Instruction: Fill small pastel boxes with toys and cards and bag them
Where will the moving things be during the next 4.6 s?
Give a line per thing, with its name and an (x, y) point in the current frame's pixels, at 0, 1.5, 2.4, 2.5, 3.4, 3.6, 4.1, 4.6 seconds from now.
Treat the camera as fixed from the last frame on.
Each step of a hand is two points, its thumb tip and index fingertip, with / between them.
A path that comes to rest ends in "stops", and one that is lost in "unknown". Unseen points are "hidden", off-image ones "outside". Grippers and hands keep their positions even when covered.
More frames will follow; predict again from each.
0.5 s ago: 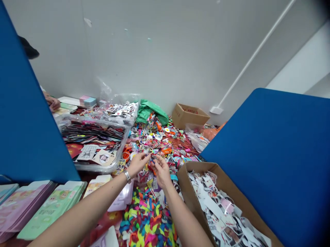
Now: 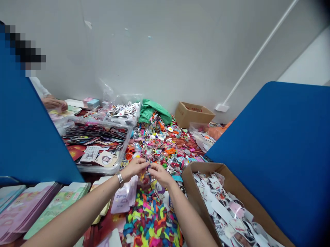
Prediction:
blue pen: (150, 165) (151, 163) (111, 232) (114, 233) (114, 237) (113, 237) (131, 189) hidden
green plastic toy: hidden hidden hidden hidden (149, 168) (154, 161) (153, 165) (144, 171)
left hand: (153, 162)/(145, 169) (150, 159)/(150, 161) (119, 218)/(123, 218) (121, 218)/(126, 219) (123, 217)/(126, 220) (124, 212)/(128, 214) (142, 174)/(140, 175) (141, 163)/(140, 168)
right hand: (148, 169)/(147, 170) (152, 167)/(148, 164) (150, 157)/(149, 150) (141, 161)/(140, 150) (152, 169)/(151, 166) (154, 162)/(155, 162) (155, 161)/(155, 163) (149, 171)/(147, 166)

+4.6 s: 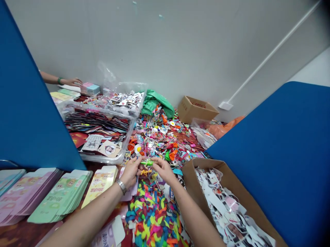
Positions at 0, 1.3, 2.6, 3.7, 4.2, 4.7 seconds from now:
green plastic toy: (147, 163) (161, 165) (131, 179) (138, 190) (136, 191) (132, 192)
bunch of toys in clear wrappers: hidden hidden hidden (159, 162) (161, 159) (137, 181)
left hand: (146, 156)/(144, 160) (151, 158)/(148, 156) (135, 168)/(137, 171) (143, 177)/(144, 178) (141, 178)/(143, 178) (142, 178)/(138, 173)
right hand: (153, 164)/(150, 159) (171, 161)/(170, 158) (144, 151)/(143, 141) (163, 163)/(164, 164) (164, 151)/(161, 151) (142, 155)/(138, 154)

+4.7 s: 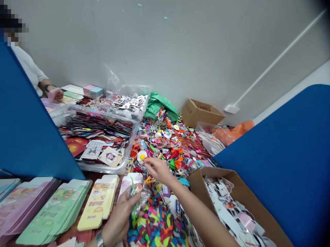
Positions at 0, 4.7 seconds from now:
right hand: (145, 164)/(142, 162) (160, 138)/(160, 138)

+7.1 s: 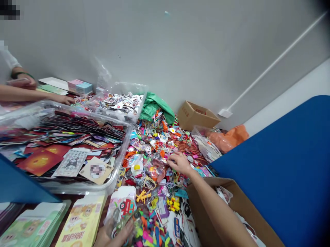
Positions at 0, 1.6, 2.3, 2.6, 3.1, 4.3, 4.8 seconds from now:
bunch of toys in clear wrappers: hidden (121, 229) (118, 246) (119, 244) outside outside (223, 105)
right hand: (169, 162)/(167, 163) (120, 239)/(123, 203) unknown

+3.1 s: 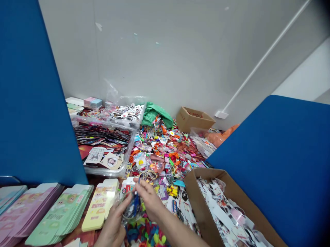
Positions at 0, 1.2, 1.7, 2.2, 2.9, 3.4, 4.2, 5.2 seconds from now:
bunch of toys in clear wrappers: (131, 202) (147, 211) (206, 108) hidden hidden hidden hidden hidden
left hand: (134, 194)/(134, 187) (125, 189)/(133, 188) unknown
right hand: (136, 183)/(133, 187) (152, 195)/(144, 197) (203, 109)/(197, 110) (180, 138)/(178, 139) outside outside (146, 241)/(141, 233) (176, 209)/(175, 198)

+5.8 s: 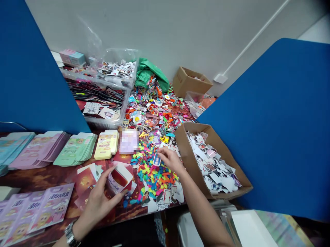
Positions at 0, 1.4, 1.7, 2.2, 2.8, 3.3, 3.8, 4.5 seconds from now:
small purple carton: (119, 179) (131, 172) (128, 173) (127, 172) (128, 172) (125, 167) (119, 167) (114, 170)
small yellow wrapped trinket: hidden hidden hidden hidden (143, 133) (141, 130) (119, 155) hidden
left hand: (123, 188)/(114, 167) (132, 180)/(126, 160) (127, 180)/(121, 161) (128, 180)/(122, 161) (128, 180)/(123, 160) (128, 173)/(120, 156) (124, 173)/(114, 159) (119, 176)/(108, 156)
right hand: (159, 153)/(157, 153) (154, 137)/(153, 133) (154, 135)/(152, 134) (148, 137)/(147, 136) (144, 137)/(143, 135) (144, 133)/(144, 131) (120, 156)/(121, 153) (120, 166)/(118, 165)

